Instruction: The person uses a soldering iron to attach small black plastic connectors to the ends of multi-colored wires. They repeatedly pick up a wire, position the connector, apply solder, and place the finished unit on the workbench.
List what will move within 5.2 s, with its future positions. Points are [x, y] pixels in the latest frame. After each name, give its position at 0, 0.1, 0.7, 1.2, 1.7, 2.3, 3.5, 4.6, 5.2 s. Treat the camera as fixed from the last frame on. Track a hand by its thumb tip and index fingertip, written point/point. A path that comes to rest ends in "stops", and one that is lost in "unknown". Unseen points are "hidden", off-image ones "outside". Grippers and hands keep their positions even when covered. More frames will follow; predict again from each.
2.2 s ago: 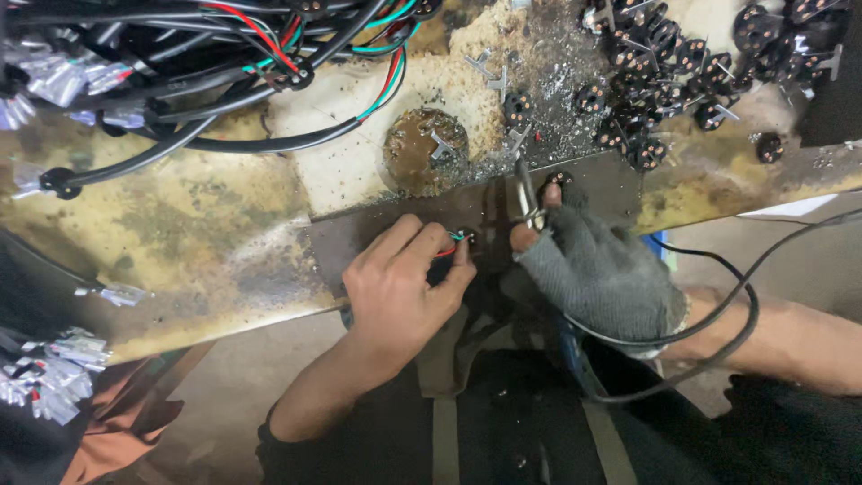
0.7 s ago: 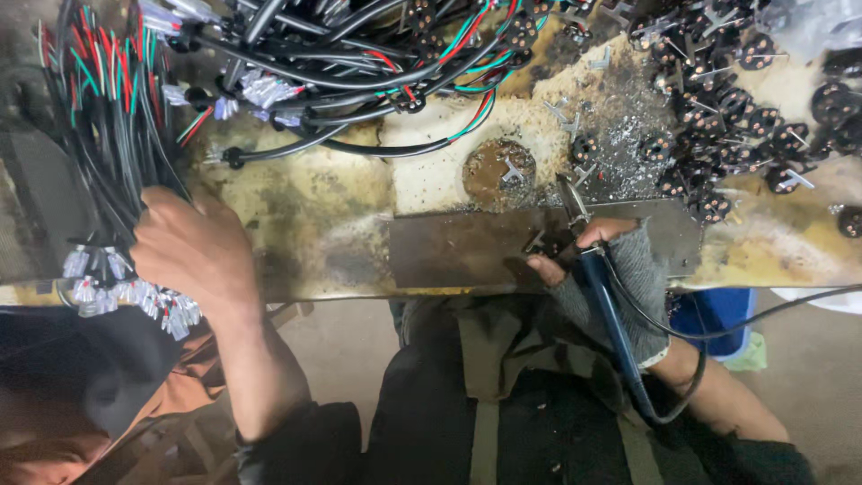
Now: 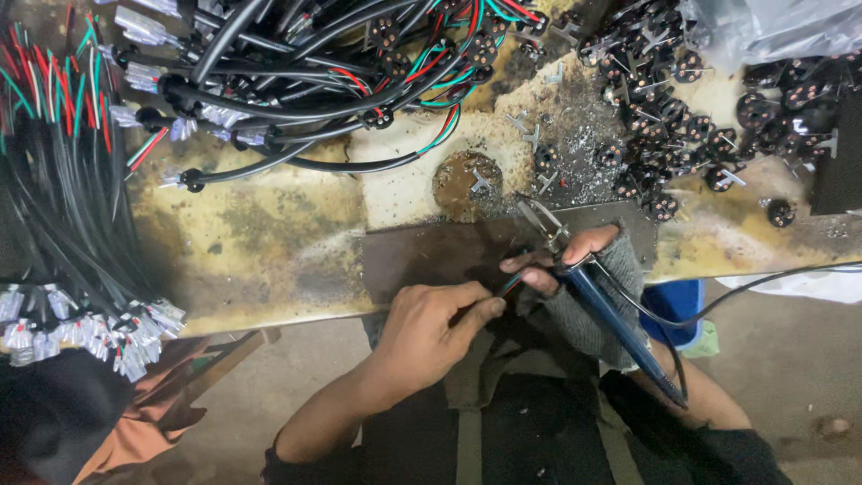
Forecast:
blue-handled soldering iron: [590, 290] [583, 293] [578, 285] [573, 298] [568, 302] [543, 310] [609, 357] [589, 338] [576, 324]
black cable with colored wires: [451, 318] [445, 311] [452, 310] [442, 312] [420, 272] [427, 266] [466, 305] [476, 300] [471, 294]
small round black connector: [527, 256] [527, 256] [527, 256] [527, 256] [527, 256] [500, 267] stops
left hand: [494, 312]/[488, 309] [489, 294]/[487, 285] [487, 297]/[488, 288] [485, 295]/[479, 283] [445, 242]/[439, 234] [465, 244]/[453, 241] [503, 293]/[491, 281] [505, 280]/[492, 274] [503, 279]/[490, 271]
right hand: [524, 276]/[557, 253] [526, 267]/[560, 249] [512, 275]/[559, 244] [503, 285]/[518, 274] [517, 280]/[556, 265] [530, 282]/[515, 300] [556, 324]/[567, 318] [559, 322]/[568, 312] [530, 310]/[543, 293]

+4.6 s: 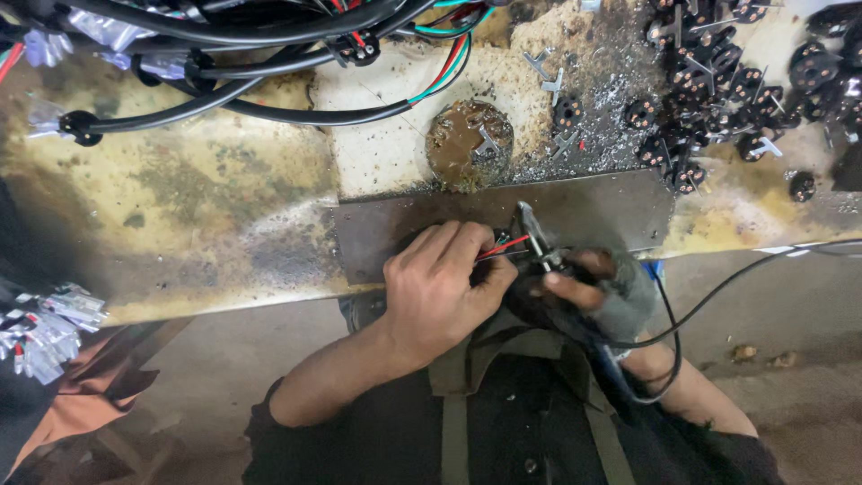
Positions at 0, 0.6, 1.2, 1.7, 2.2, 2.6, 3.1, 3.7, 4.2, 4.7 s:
blue-handled soldering iron: [576, 307] [573, 301] [568, 284] [576, 275] [577, 280] [548, 285] [533, 289] [544, 296] [586, 331] [595, 330]
black cable with colored wires: [465, 273] [459, 266] [438, 272] [432, 276] [401, 239] [413, 262] [433, 283] [437, 272] [447, 277] [451, 278]
small round black connector: [504, 238] [500, 238] [503, 232] [502, 237] [472, 217] [484, 247] [500, 250] [490, 245] stops
left hand: [498, 251]/[484, 245] [495, 249]/[482, 241] [483, 243]/[479, 235] [481, 257]/[476, 248] [436, 198]/[426, 213] [447, 232]/[441, 242] [467, 256]/[468, 251] [470, 259]/[460, 258] [481, 262]/[469, 262] [488, 258]/[471, 262]
right hand: [545, 289]/[556, 279] [521, 282]/[540, 267] [515, 264]/[554, 242] [512, 249]/[560, 233] [514, 260]/[564, 230] [484, 279]/[523, 259] [500, 285]/[512, 248] [525, 255]/[507, 259] [531, 299]/[534, 298] [543, 277]/[542, 281]

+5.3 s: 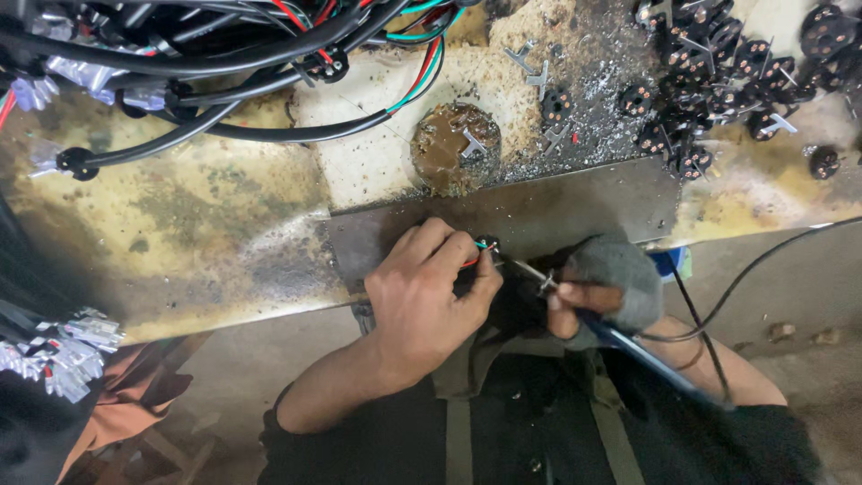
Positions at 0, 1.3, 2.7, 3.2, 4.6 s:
blue-handled soldering iron: [601, 327] [684, 243] [586, 255] [573, 241] [590, 248]
black cable with colored wires: [454, 280] [452, 271] [456, 273] [401, 290] [315, 14]
small round black connector: hidden [632, 185] [520, 232] [521, 229] [506, 222]
left hand: [485, 255]/[470, 261] [486, 247]/[468, 253] [490, 247]/[477, 248] [461, 277]/[433, 258] [476, 289]/[457, 280]
right hand: [557, 280]/[562, 288] [620, 197]/[656, 188] [516, 243]/[556, 220] [504, 226]/[553, 202] [512, 228]/[560, 203]

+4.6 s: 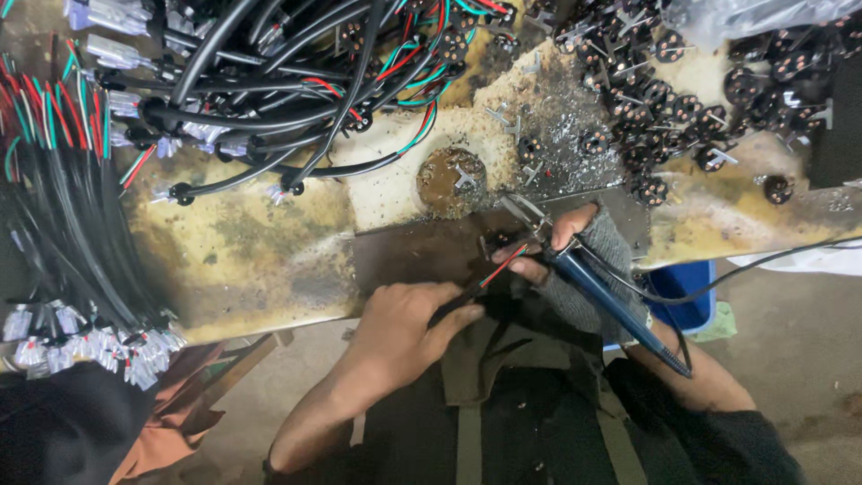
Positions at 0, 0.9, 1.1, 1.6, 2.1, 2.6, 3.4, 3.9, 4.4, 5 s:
blue-handled soldering iron: [585, 278] [570, 288] [576, 281] [579, 280] [571, 280] [545, 292] [548, 307] [610, 340] stops
black cable with colored wires: [442, 311] [440, 300] [448, 303] [447, 300] [441, 299] [408, 260] [427, 302] [438, 299] [445, 299] [447, 302]
small round black connector: [500, 244] [500, 244] [500, 244] [500, 244] [500, 244] [497, 257] [484, 269] [471, 265] stops
left hand: [479, 309]/[463, 303] [479, 268]/[476, 258] [483, 273]/[481, 258] [485, 274]/[486, 265] [481, 274]/[475, 264] [441, 227]/[430, 234] [466, 277]/[458, 278] [473, 278]/[461, 274] [476, 280]/[462, 279] [482, 279]/[465, 280]
right hand: [515, 262]/[553, 237] [517, 269]/[549, 253] [515, 261]/[545, 244] [512, 261]/[555, 241] [507, 255]/[551, 236] [516, 286]/[531, 262] [501, 298]/[542, 256] [552, 297]/[558, 298] [555, 315]/[560, 316] [569, 304]/[574, 304]

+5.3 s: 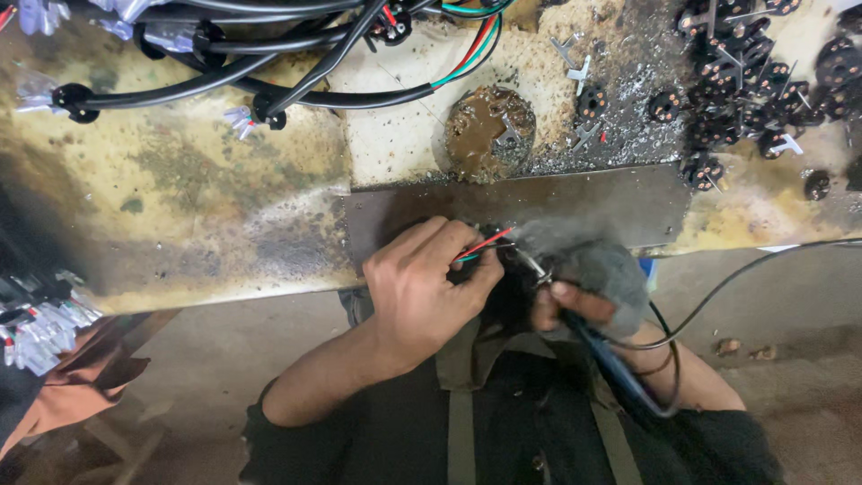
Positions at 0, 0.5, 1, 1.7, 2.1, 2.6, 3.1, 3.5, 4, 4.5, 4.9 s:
blue-handled soldering iron: [587, 333] [606, 296] [630, 281] [580, 305] [574, 284] [586, 266] [563, 275] [537, 282] [540, 285] [570, 303] [564, 345]
black cable with colored wires: [447, 273] [446, 266] [457, 261] [462, 266] [456, 275] [454, 278] [414, 224] [438, 272] [434, 276] [449, 266] [456, 268]
small round black connector: [488, 236] [487, 232] [501, 231] [513, 229] [511, 222] [507, 232] [480, 215] [493, 238] [490, 236] [504, 235] [504, 236]
left hand: [489, 248]/[471, 248] [485, 243]/[467, 245] [494, 239]/[476, 241] [504, 254]/[493, 241] [513, 251]/[510, 228] [504, 249]/[501, 237] [459, 187]/[445, 202] [475, 238]/[469, 246] [482, 272]/[490, 268] [480, 246]/[470, 247] [491, 245]/[478, 247]
right hand: [559, 292]/[560, 293] [563, 279]/[567, 272] [590, 248]/[619, 225] [537, 285]/[507, 284] [534, 255]/[538, 241] [506, 242]/[507, 236] [494, 239]/[503, 230] [508, 273]/[517, 244] [503, 278]/[526, 246] [531, 284]/[541, 247] [536, 299]/[544, 300]

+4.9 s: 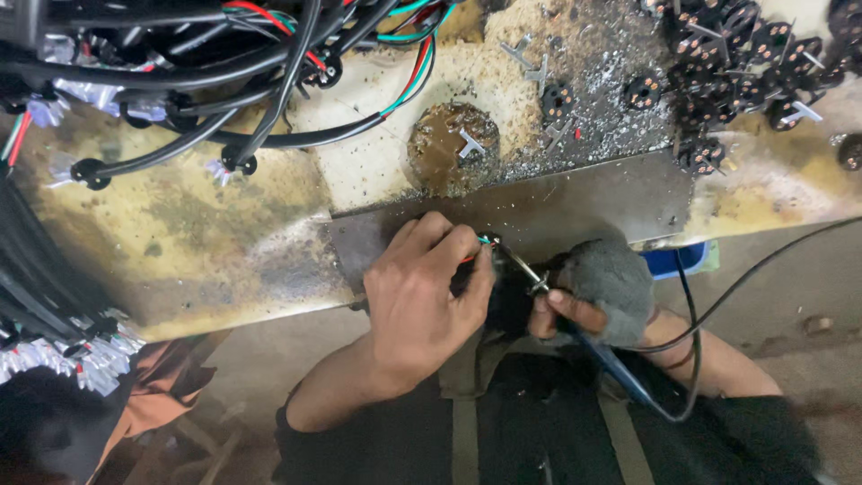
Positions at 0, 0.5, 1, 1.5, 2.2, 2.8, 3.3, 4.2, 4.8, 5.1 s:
blue-handled soldering iron: [587, 341] [623, 317] [608, 341] [616, 314] [734, 158] [653, 228] [595, 266] [583, 248] [570, 236] [563, 230]
black cable with colored wires: [450, 276] [456, 277] [458, 274] [456, 271] [453, 265] [457, 263] [462, 260] [465, 257] outside outside
small round black connector: [489, 242] [493, 239] [493, 239] [491, 234] [487, 229] [494, 224] [497, 219] [500, 225] hidden hidden
small round black connector: hidden hidden hidden hidden hidden [594, 198] [608, 172] [533, 222] [513, 211] [499, 203]
left hand: [484, 250]/[470, 254] [488, 249]/[475, 258] [493, 252]/[474, 257] [488, 246]/[474, 249] [482, 237]/[466, 246] [490, 236]/[474, 238] [493, 235]/[477, 235] [496, 243]/[477, 239] [60, 146]/outside [110, 204]/outside
right hand: [555, 294]/[563, 296] [584, 248]/[587, 258] [562, 293]/[565, 289] [560, 260]/[557, 267] [700, 82]/[730, 90] [651, 150]/[619, 160] [603, 243]/[572, 193] [519, 227]/[561, 198] [501, 219]/[549, 188] [499, 212]/[548, 186]

